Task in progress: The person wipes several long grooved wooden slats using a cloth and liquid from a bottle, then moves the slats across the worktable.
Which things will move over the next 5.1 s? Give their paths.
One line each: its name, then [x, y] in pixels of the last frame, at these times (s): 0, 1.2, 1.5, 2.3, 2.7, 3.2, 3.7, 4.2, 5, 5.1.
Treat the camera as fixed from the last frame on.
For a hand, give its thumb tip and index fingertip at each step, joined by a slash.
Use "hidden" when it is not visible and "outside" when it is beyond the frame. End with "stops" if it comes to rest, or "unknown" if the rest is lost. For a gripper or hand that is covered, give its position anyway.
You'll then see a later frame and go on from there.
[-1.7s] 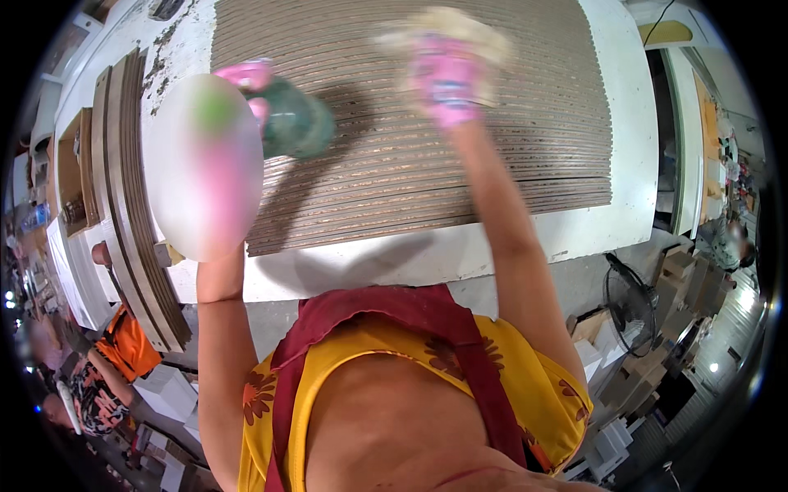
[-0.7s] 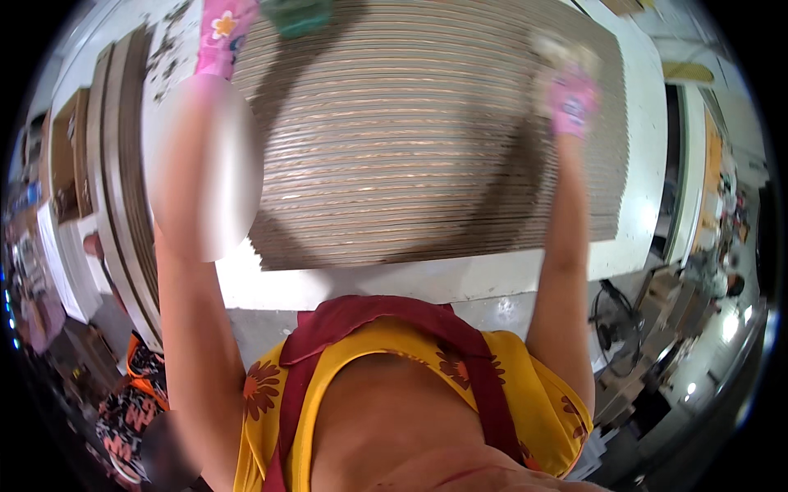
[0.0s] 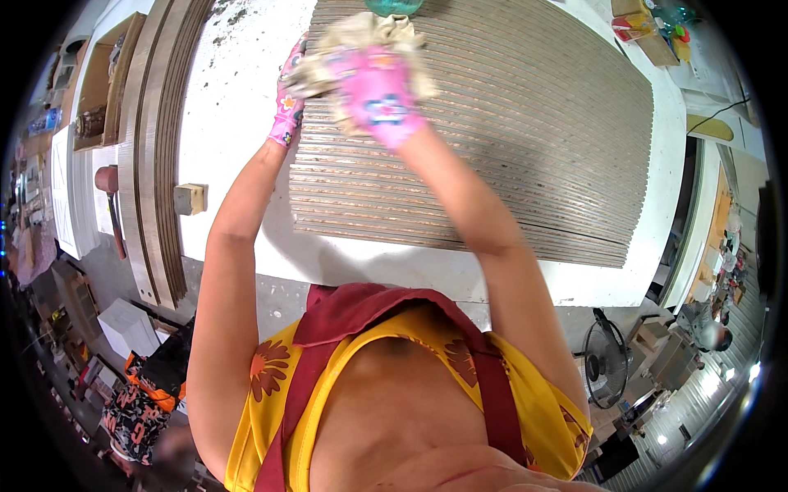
green plastic bottle: [394, 5] [394, 5] [394, 5] [394, 5] [394, 5] [394, 5] [394, 5] outside [304, 31] [251, 65]
beige cloth: [363, 61] [535, 120] [600, 110] [652, 129] [450, 139] [641, 243] [557, 215] [386, 235] [498, 233] [494, 232]
left hand: [312, 59]/[314, 41] [295, 55]/[306, 44] [289, 70]/[286, 53] [287, 74]/[285, 56] [286, 67]/[285, 51] [283, 84]/[282, 70] [268, 223]/[252, 184] outside [286, 2]/outside [239, 35]/[218, 19]
right hand: [363, 87]/[361, 70] [511, 134]/[515, 127] [603, 116]/[608, 112] [642, 115]/[647, 112] [455, 134]/[452, 133] [638, 247]/[650, 240] [540, 224]/[550, 203] [405, 267]/[401, 241] [488, 254]/[511, 236] [484, 256]/[507, 236]

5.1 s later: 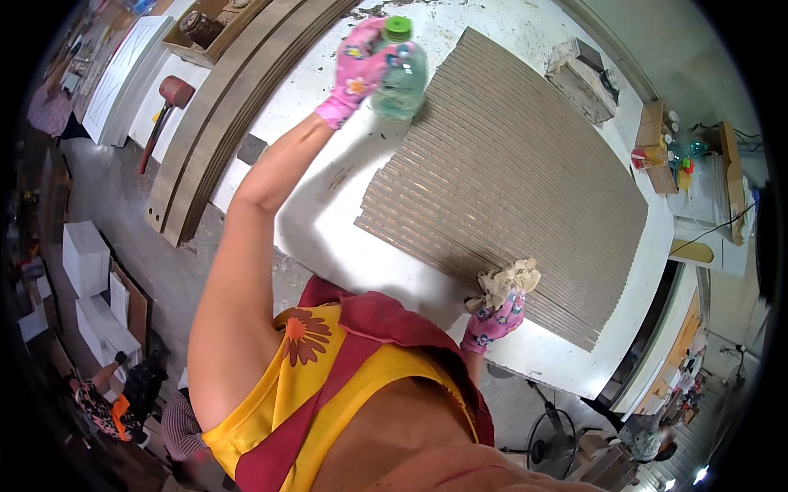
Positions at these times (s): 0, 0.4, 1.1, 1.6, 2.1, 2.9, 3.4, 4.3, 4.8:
green plastic bottle: [399, 74] [361, 57] [404, 81] [404, 81] [404, 81] hidden hidden hidden hidden
beige cloth: [505, 284] [507, 282] [536, 294] [595, 356] stops
bunch of grooved wooden slats: [468, 271] [468, 271] [468, 271] [468, 271] [487, 271] [476, 280] [468, 281] [454, 299] [456, 296]
left hand: [411, 48]/[402, 25] [347, 37]/[348, 31] [379, 218]/[397, 179] [341, 202]/[316, 173] [341, 201]/[339, 177] [356, 202]/[358, 185] [336, 208]/[325, 194] [330, 234]/[328, 212] [330, 237]/[319, 207]
right hand: [492, 301]/[513, 291] [490, 299]/[512, 289] [523, 313]/[539, 302] [592, 360]/[603, 357] [584, 344]/[592, 336] [582, 351]/[597, 345] [591, 350]/[576, 350] [578, 358]/[585, 352] [566, 374]/[574, 361]

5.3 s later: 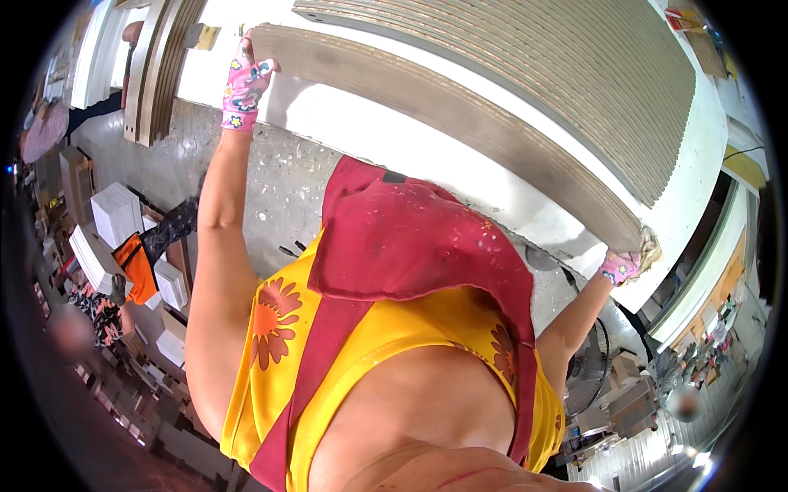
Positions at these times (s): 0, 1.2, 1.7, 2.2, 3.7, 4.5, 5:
bunch of grooved wooden slats: [462, 113] [450, 153] [437, 150] [437, 150] [437, 150] [437, 150] [429, 160]
bunch of grooved wooden slats: [499, 59] [499, 59] [503, 63] [490, 57] [475, 67] [452, 106] [443, 109]
left hand: [276, 63]/[263, 31] [237, 69]/[271, 58] outside [315, 10]/outside [294, 16]/outside [269, 27]/[265, 1] [245, 60]/[267, 44]
right hand: [630, 238]/[641, 229] [624, 245]/[626, 231] [662, 199]/[652, 191] [645, 203]/[656, 190] [642, 224]/[656, 220] [641, 228]/[650, 216] [638, 219]/[643, 216]

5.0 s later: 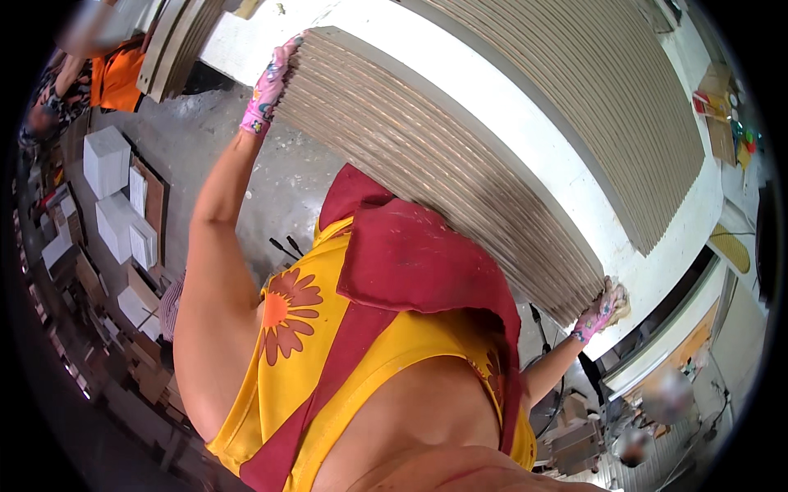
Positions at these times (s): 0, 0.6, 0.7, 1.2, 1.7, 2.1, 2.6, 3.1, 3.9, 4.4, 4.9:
bunch of grooved wooden slats: [431, 191] [450, 182] [450, 187] [468, 208] stops
bunch of grooved wooden slats: [458, 148] [476, 145] [478, 150] [495, 175] stops
bunch of grooved wooden slats: [554, 80] [554, 80] [554, 80] [554, 80] [573, 102] [570, 99] [555, 109] [553, 108] [544, 116] [539, 133] [513, 138]
left hand: [280, 46]/[304, 34] [290, 33]/[315, 20] [302, 34]/[317, 17] [292, 29]/[306, 34] outside outside outside outside outside [353, 18]/outside outside
right hand: [610, 283]/[616, 281] [610, 281]/[607, 271] [608, 284]/[606, 271] [630, 265]/[630, 255] [649, 247]/[644, 243] [649, 246]/[637, 240] [643, 252]/[635, 249] [642, 258]/[634, 250] [626, 274]/[627, 267] [612, 281]/[633, 261] [613, 278]/[627, 267]

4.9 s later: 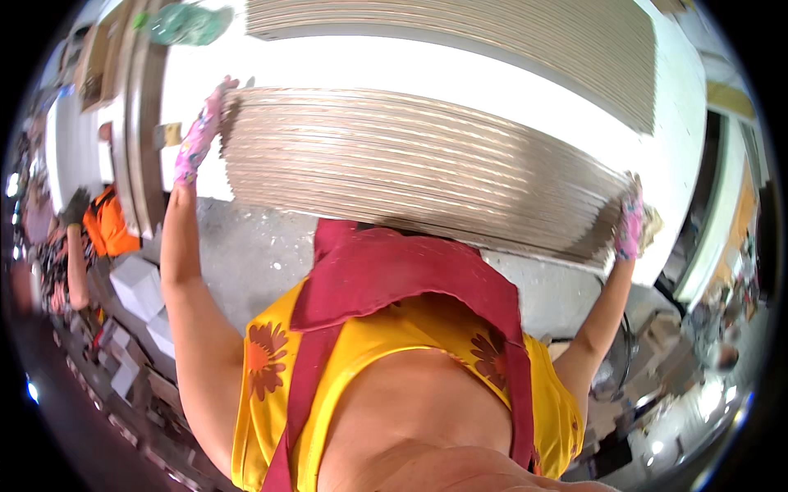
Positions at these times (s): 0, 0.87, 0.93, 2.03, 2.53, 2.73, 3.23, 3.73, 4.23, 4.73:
bunch of grooved wooden slats: [456, 21] [456, 21] [456, 21] [457, 46] [449, 59] [451, 59] [451, 77] [445, 86] [444, 94] [444, 94]
left hand: [212, 92]/[230, 78] [204, 87]/[239, 84] [206, 74]/[234, 73] [243, 13]/[246, 22] [248, 27]/[241, 39] [239, 35]/[238, 32] [234, 50]/[230, 16] [226, 58]/[237, 45] [208, 40]/[223, 39] outside
right hand: [626, 195]/[636, 176] [641, 181]/[637, 174] [650, 171]/[646, 164] [646, 122]/[637, 127] [642, 137]/[634, 134] [642, 160]/[636, 153] [634, 175]/[643, 150] [640, 172]/[643, 155] [665, 143]/[660, 137] [660, 108]/[649, 104]

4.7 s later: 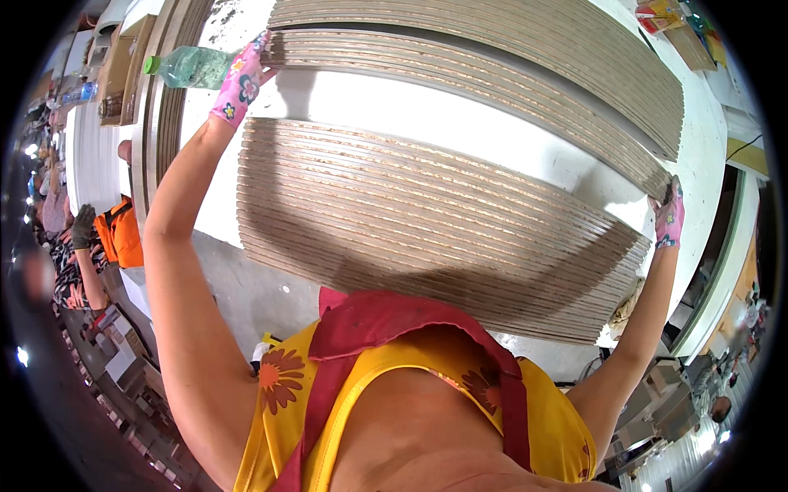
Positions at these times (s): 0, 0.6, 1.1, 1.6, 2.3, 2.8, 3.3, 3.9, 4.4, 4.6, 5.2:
bunch of grooved wooden slats: [486, 74] [473, 105] [470, 103] [478, 124] [473, 132] stops
bunch of grooved wooden slats: [502, 31] [502, 31] [502, 31] [502, 31] [502, 31] [488, 39] [493, 51] [505, 80] [506, 77] [511, 87] [506, 96]
left hand: [269, 30]/[275, 35] [267, 79]/[278, 52] [246, 76]/[252, 59] [254, 59]/[267, 42] [236, 35]/[246, 23] [285, 2]/[291, 3] [274, 11]/[277, 20] [279, 28]/[281, 37] [255, 50]/[258, 25] [253, 49]/[250, 20] [281, 38]/[284, 34]
right hand: [678, 181]/[669, 175] [664, 185]/[656, 186] [670, 204]/[665, 198] [668, 206]/[667, 189] [684, 177]/[683, 165] [678, 155]/[672, 152] [673, 146]/[656, 160] [670, 177]/[661, 172] [673, 182]/[674, 168] [677, 193]/[680, 177] [663, 187]/[664, 183]

